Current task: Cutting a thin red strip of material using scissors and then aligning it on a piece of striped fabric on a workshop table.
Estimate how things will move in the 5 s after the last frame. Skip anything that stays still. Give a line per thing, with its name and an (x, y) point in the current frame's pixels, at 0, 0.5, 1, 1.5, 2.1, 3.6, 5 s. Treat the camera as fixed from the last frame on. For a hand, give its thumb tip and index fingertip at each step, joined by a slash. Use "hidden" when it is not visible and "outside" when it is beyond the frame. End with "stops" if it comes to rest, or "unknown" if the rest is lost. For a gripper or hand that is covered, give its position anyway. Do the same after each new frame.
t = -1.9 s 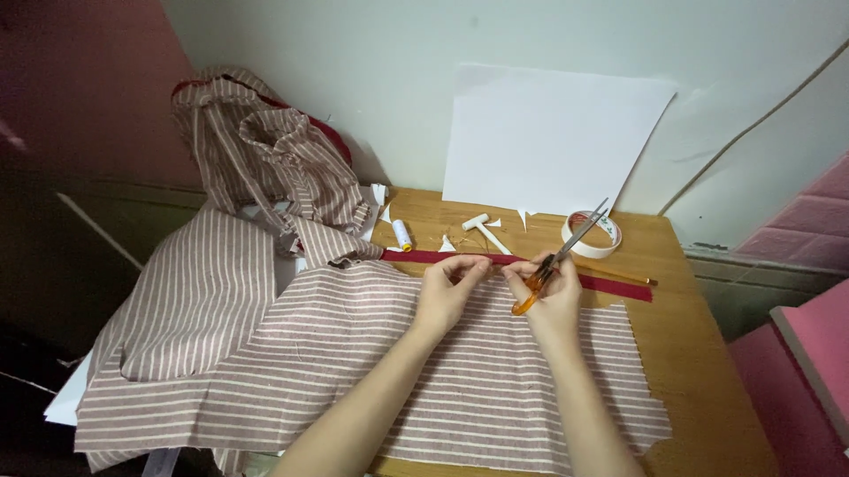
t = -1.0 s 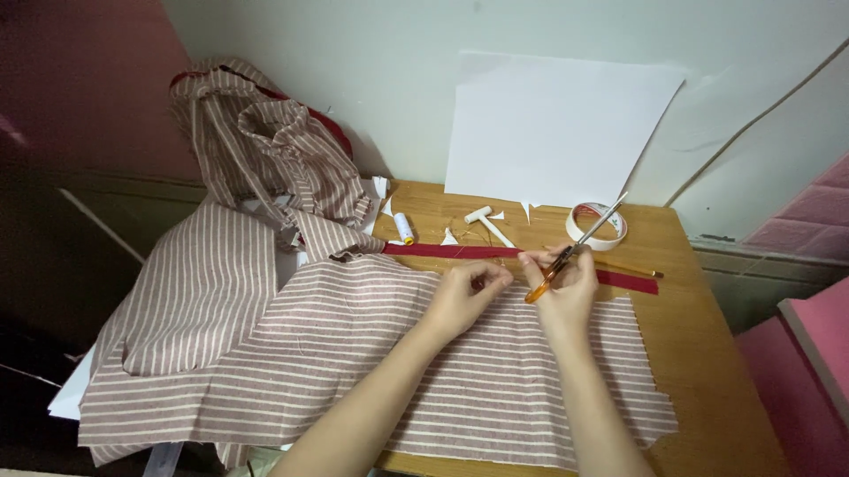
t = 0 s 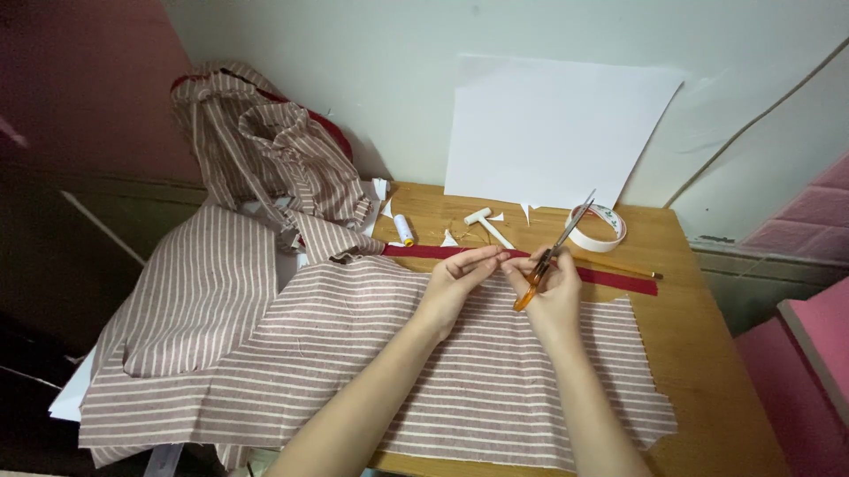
left hand: (497, 260)/(499, 243) (496, 266)/(496, 244) (496, 263)/(496, 243) (500, 269)/(502, 252) (496, 276)/(506, 268) (508, 277)/(512, 270) (483, 256)/(491, 269)

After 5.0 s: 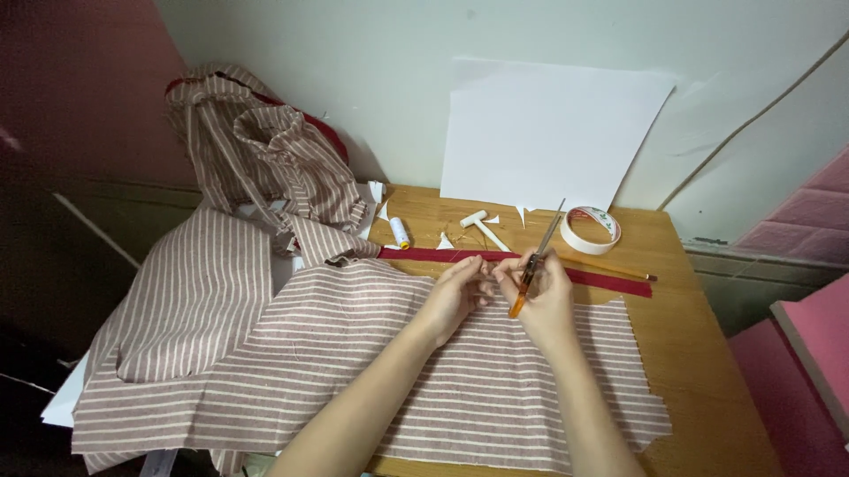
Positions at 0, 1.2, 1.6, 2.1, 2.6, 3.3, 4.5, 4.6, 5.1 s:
orange-handled scissors: (536, 260) (550, 257) (553, 252) (564, 249) (554, 252) (550, 255) (537, 261) (535, 262) (519, 265)
thin yellow thread: (488, 266) (507, 259) (510, 264) (508, 261) (505, 260) (509, 263) (501, 274) stops
left hand: (479, 259)/(486, 272) (488, 269)/(500, 258) (496, 274)/(509, 266) (487, 264)/(502, 253) (489, 267)/(503, 256) (494, 272)/(507, 262) (496, 285)/(501, 274) stops
right hand: (500, 278)/(522, 267) (515, 272)/(541, 261) (517, 274)/(540, 258) (522, 270)/(550, 255) (510, 271)/(541, 259) (514, 271)/(539, 260) (506, 280)/(528, 265) (506, 278)/(526, 265) (504, 282)/(515, 266)

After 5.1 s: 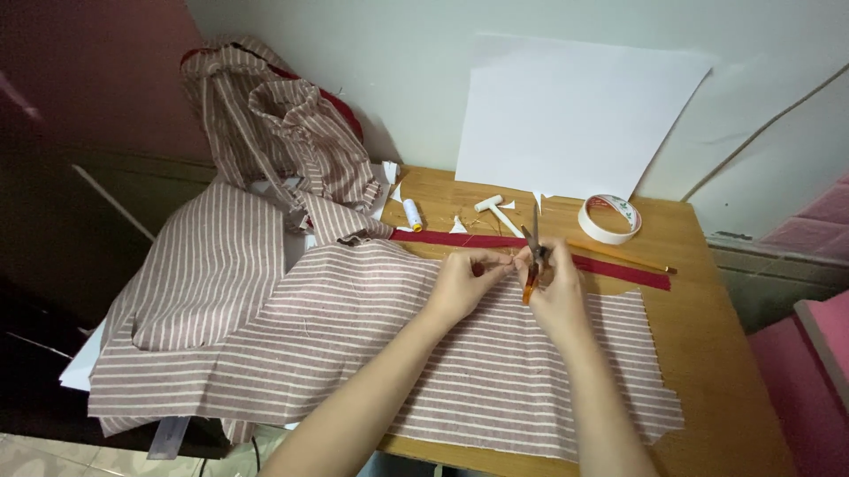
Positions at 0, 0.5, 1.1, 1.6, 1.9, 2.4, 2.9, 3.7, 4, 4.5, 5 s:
orange-handled scissors: (535, 252) (538, 252) (537, 252) (545, 253) (545, 252) (546, 251) (554, 252) (541, 257) stops

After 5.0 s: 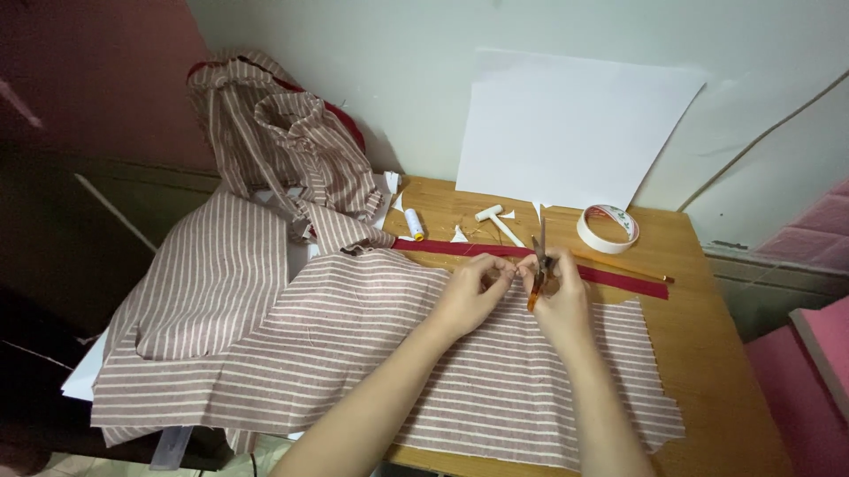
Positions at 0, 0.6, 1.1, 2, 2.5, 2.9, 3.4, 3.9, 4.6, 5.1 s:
orange-handled scissors: (541, 262) (540, 264) (552, 258) (528, 247) (535, 242) (544, 250) (538, 256) (561, 248) (552, 249) (546, 251)
thin yellow thread: (516, 266) (511, 267) (508, 258) (468, 233) (476, 237) (499, 256) (503, 260) stops
left hand: (510, 280)/(512, 277) (508, 275)/(508, 274) (494, 257)/(498, 259) (460, 235)/(462, 239) (473, 244)/(468, 250) (491, 256)/(487, 264) (507, 259)/(511, 265) (495, 258)/(497, 266) (500, 260)/(504, 266) (506, 259)/(509, 270)
right hand: (522, 276)/(535, 262) (519, 276)/(535, 268) (518, 273)/(542, 260) (516, 289)/(540, 249) (511, 274)/(525, 244) (507, 278)/(532, 249) (511, 276)/(534, 258) (518, 270)/(543, 249) (515, 270)/(538, 245) (512, 276)/(532, 252)

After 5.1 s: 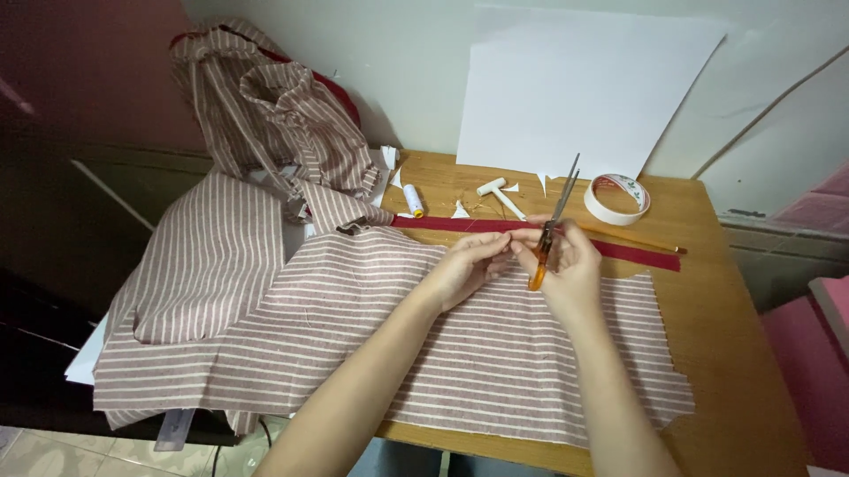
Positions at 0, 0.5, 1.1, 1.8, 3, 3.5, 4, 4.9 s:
orange-handled scissors: (550, 227) (553, 225) (552, 224) (556, 224) (532, 238) (536, 236) stops

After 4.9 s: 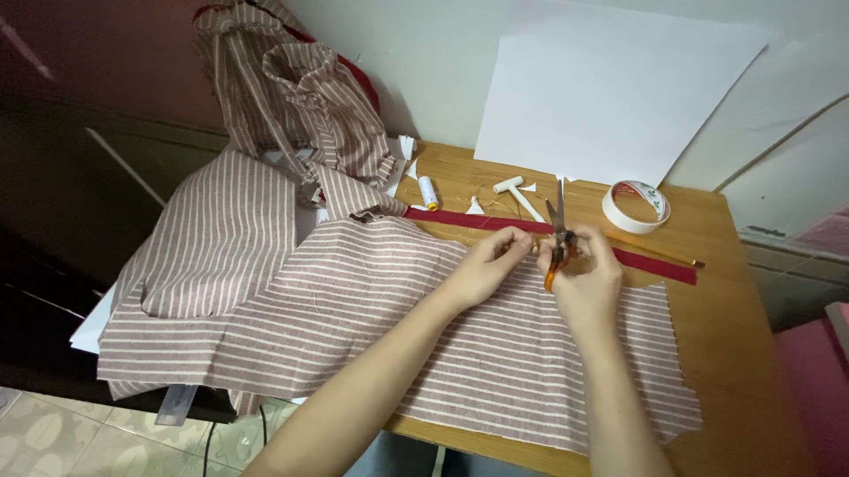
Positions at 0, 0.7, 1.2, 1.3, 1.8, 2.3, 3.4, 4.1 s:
orange-handled scissors: (560, 236) (565, 232) (534, 233) (532, 234) (510, 256) (503, 263) (499, 256) (519, 248)
thin yellow thread: (535, 242) (495, 210) (485, 196) (482, 194) (482, 191) (486, 196) (486, 199) (492, 202)
thin red fabric strip: (540, 228) (540, 228) (540, 228) (540, 228) (571, 230) (570, 230) (556, 228) (555, 229)
left hand: (532, 239)/(537, 249) (489, 210)/(492, 213) (465, 193)/(464, 203) (460, 190)/(459, 201) (462, 182)/(459, 203) (460, 182)/(460, 200) (473, 189)/(477, 201) (479, 193)/(481, 207)
right hand: (546, 251)/(563, 235) (537, 249)/(560, 234) (509, 259)/(539, 229) (508, 262)/(536, 230) (504, 269)/(511, 255) (490, 271)/(502, 262) (491, 277)/(499, 252) (503, 264)/(517, 239)

